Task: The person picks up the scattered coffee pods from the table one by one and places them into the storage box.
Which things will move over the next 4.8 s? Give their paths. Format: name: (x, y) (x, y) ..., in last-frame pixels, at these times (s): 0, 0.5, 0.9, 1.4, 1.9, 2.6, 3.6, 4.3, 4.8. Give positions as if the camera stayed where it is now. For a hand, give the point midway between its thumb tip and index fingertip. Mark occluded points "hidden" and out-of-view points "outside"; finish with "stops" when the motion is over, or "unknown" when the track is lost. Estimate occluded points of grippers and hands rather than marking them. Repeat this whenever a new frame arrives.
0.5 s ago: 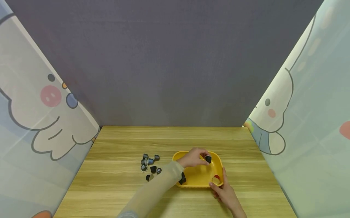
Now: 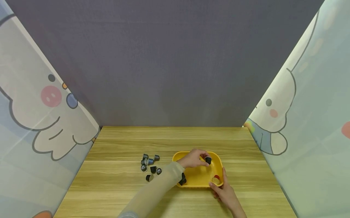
black coffee pod: (208, 160) (207, 162) (206, 164) (201, 177) stops
left hand: (211, 166) (210, 167) (209, 169) (209, 168) (208, 163) (202, 154) (180, 149) (164, 152) (150, 155)

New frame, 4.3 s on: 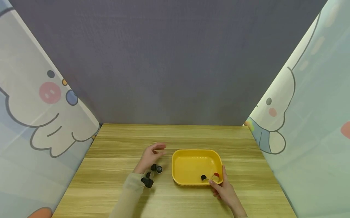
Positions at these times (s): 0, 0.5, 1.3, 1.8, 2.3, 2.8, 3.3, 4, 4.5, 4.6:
left hand: (165, 151) (151, 154) (144, 158) (145, 166) (148, 172) (149, 175) stops

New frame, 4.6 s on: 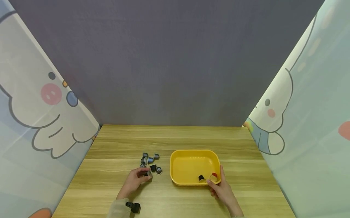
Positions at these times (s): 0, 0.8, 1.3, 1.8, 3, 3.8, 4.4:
black coffee pod: (148, 174) (148, 171) (150, 166) (154, 160) (180, 147) (192, 152) (198, 154)
left hand: (148, 177) (148, 174) (149, 169) (154, 162) (182, 149) (195, 155) (201, 157)

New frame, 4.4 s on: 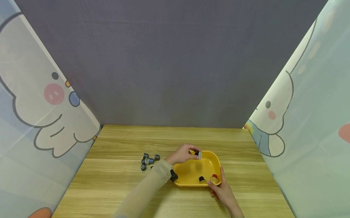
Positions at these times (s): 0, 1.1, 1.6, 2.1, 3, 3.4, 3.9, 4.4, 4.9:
black coffee pod: (199, 154) (203, 156) (203, 156) (202, 159) (201, 163) stops
left hand: (201, 158) (209, 162) (208, 164) (208, 166) (207, 165) (207, 164) (207, 161) stops

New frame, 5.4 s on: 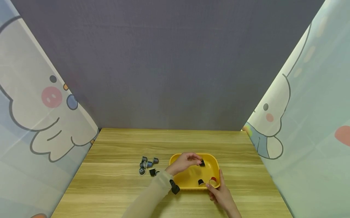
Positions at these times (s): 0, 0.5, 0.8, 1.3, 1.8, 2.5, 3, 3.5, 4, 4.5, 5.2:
left hand: (201, 164) (195, 165) (192, 165) (185, 160) (171, 159) (148, 161) (142, 163) (140, 165) (140, 166) (141, 170) (144, 173)

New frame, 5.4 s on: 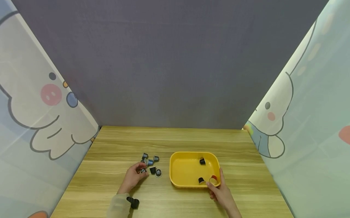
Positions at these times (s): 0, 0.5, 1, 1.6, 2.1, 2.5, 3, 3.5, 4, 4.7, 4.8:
dark gray coffee pod: (143, 171) (143, 171) (143, 171) (143, 171) (143, 171) (143, 171) (143, 171) (143, 170) (144, 167) (147, 163) (148, 163)
left hand: (145, 174) (145, 174) (145, 173) (146, 173) (145, 173) (144, 173) (144, 175) (144, 174) (145, 171) (148, 167) (149, 166)

